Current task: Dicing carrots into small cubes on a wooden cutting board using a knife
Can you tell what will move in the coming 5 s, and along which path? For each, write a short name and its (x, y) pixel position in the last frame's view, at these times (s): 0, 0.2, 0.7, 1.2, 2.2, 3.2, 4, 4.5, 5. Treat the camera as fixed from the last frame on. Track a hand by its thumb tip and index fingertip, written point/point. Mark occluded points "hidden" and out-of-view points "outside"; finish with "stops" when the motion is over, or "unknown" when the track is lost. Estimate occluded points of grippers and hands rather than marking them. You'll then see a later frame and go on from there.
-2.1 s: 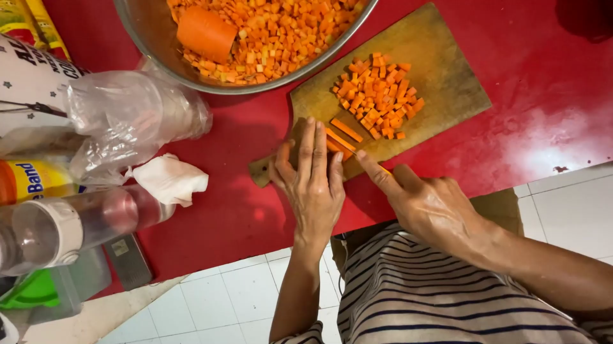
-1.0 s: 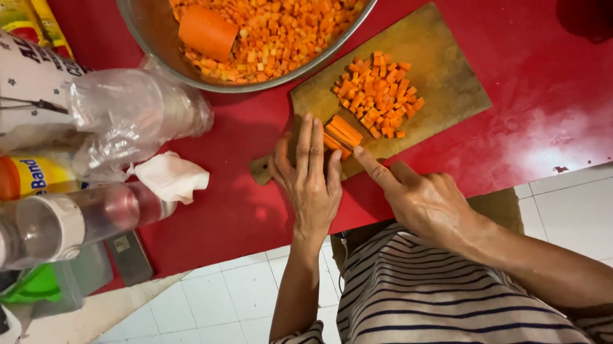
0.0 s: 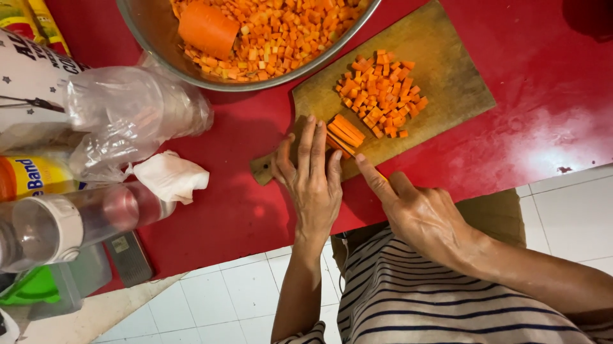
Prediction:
yellow-handled knife: (361, 160) (362, 160) (359, 159) (362, 152) (391, 143) (385, 153) (382, 160) (382, 151) (376, 161)
left hand: (340, 152)/(322, 123) (340, 151)/(322, 123) (338, 152)/(320, 123) (338, 155)/(326, 125) (343, 148)/(344, 137) (345, 152)/(339, 130) (353, 151)/(348, 134) (351, 154)/(348, 144) (350, 149)/(345, 136)
right hand: (403, 200)/(364, 159) (404, 200)/(364, 160) (416, 192)/(363, 158) (403, 184)/(379, 143) (418, 183)/(403, 141) (418, 193)/(397, 156) (446, 206)/(394, 164) (422, 191)/(393, 151) (434, 201)/(386, 165)

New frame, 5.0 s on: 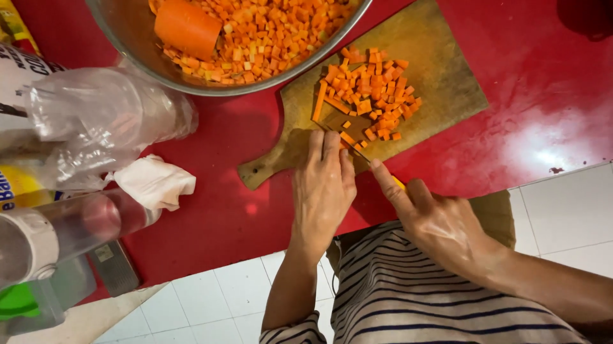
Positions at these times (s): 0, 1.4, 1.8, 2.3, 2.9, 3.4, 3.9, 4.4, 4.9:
yellow-handled knife: (370, 162) (370, 164) (366, 146) (363, 161) (361, 155) (351, 158) (363, 148) (366, 159) (370, 159)
pair of thin carrot sticks: (325, 102) (325, 102) (325, 102) (325, 102) (325, 102) (325, 102) (325, 102) (322, 106) (336, 109)
left hand: (343, 152)/(338, 138) (343, 153)/(337, 143) (347, 156)/(333, 137) (340, 155)/(334, 148) (337, 158)/(328, 147) (336, 157)/(328, 150) (319, 139)/(324, 130) (313, 120)/(312, 114) (331, 119)/(336, 107)
right hand: (428, 202)/(380, 168) (432, 203)/(381, 167) (403, 180)/(377, 141) (418, 208)/(373, 164) (402, 198)/(370, 156) (403, 195)/(360, 164) (405, 185)/(381, 165) (407, 193)/(371, 156) (409, 188)/(373, 155)

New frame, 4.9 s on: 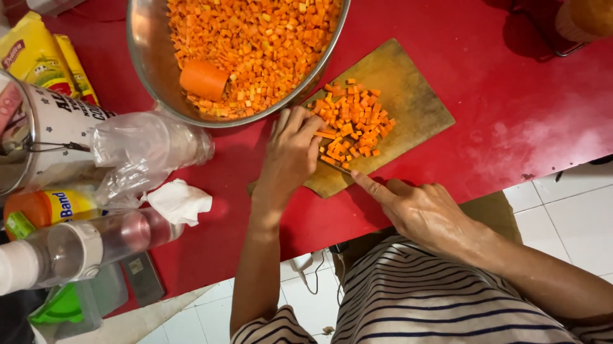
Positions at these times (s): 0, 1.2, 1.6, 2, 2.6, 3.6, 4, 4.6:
yellow-handled knife: (353, 174) (361, 163) (358, 166) (354, 165) (348, 167) (342, 169) stops
pair of thin carrot sticks: (324, 134) (321, 150) (322, 150) (322, 151) (320, 154) (319, 157) (319, 159) (315, 160)
left hand: (320, 142)/(322, 132) (323, 159)/(318, 154) (325, 158)/(319, 150) (322, 158)/(321, 150) (320, 161)/(316, 157) (318, 166)/(315, 163) (319, 167)/(318, 164) (315, 168)/(313, 167)
right hand: (389, 198)/(355, 170) (399, 190)/(363, 161) (396, 193)/(363, 164) (395, 201)/(361, 167) (391, 199)/(356, 166) (382, 198)/(349, 167) (382, 198)/(346, 169) (379, 194)/(347, 164)

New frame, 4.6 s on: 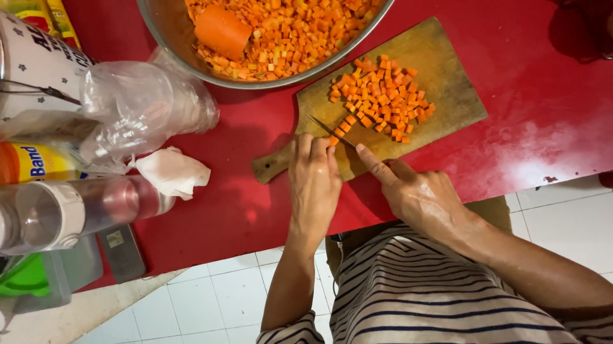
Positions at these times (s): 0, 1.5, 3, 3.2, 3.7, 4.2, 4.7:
yellow-handled knife: (357, 149) (391, 175) outside outside outside outside outside
wooden cutting board: (386, 100) (388, 116) (301, 27) (297, 21) (281, 19) (307, 94) (401, 148)
small pile of diced carrot: (381, 97) (381, 97) outside hidden hidden hidden hidden
left hand: (332, 149)/(330, 147) (316, 191)/(296, 163) (204, 129)/(190, 92) (200, 122)/(186, 91) (186, 129)/(165, 101) (197, 206)/(166, 159) (316, 211)/(295, 173)
right hand: (397, 183)/(366, 148) (421, 186)/(424, 173) outside outside outside outside outside

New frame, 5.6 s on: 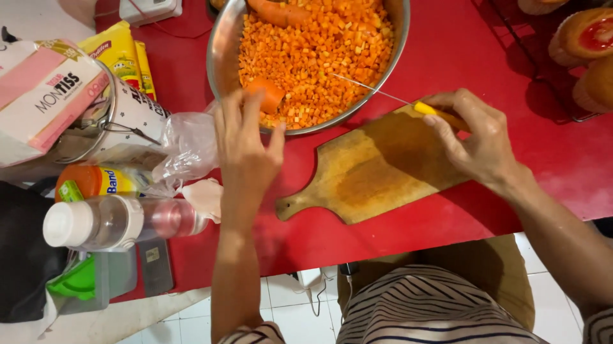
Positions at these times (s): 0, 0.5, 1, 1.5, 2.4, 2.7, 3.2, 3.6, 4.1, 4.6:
yellow-handled knife: (407, 103) (410, 108) (410, 167) (417, 170) (414, 198) (413, 196) (408, 190) (401, 182) (410, 195) (408, 197)
thick carrot chunk: (265, 95) (262, 89) (377, 183) (377, 174) (383, 171) stops
left hand: (282, 126)/(265, 95) (262, 97)/(252, 71) (371, 181)/(374, 168) (390, 184)/(374, 162) (384, 168)/(372, 163) (384, 166)/(371, 163) (384, 167)/(371, 165) (384, 166)/(372, 165) (380, 167)/(367, 167) (379, 166)/(368, 169)
right hand: (427, 117)/(429, 103) (433, 121)/(431, 111) (430, 192)/(428, 168) (448, 205)/(427, 172) (470, 238)/(424, 199) (471, 238)/(421, 199) (454, 224)/(415, 191) (448, 225)/(408, 182) (463, 233)/(420, 197) (459, 236)/(417, 199)

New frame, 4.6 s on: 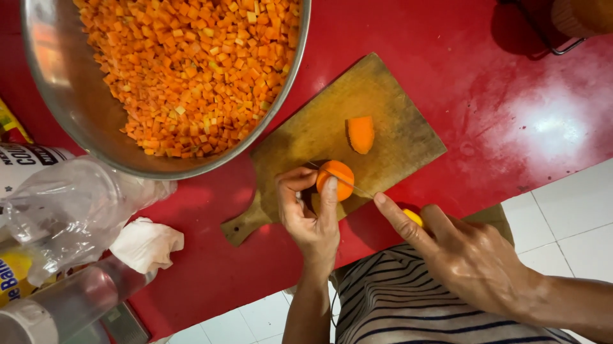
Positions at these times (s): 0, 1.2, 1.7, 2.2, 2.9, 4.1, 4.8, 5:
yellow-handled knife: (374, 198) (367, 190) (362, 184) (360, 173) (371, 199) stops
left hand: (329, 180)/(318, 182) (326, 182)/(316, 163) (330, 183)/(314, 156) (331, 191)/(302, 155) (334, 186)/(319, 187) (336, 186)/(325, 169) stops
right hand: (439, 229)/(384, 205) (411, 213)/(371, 196) (410, 201)/(365, 189) (420, 212)/(365, 174) (427, 229)/(381, 207) (415, 225)/(378, 207) stops

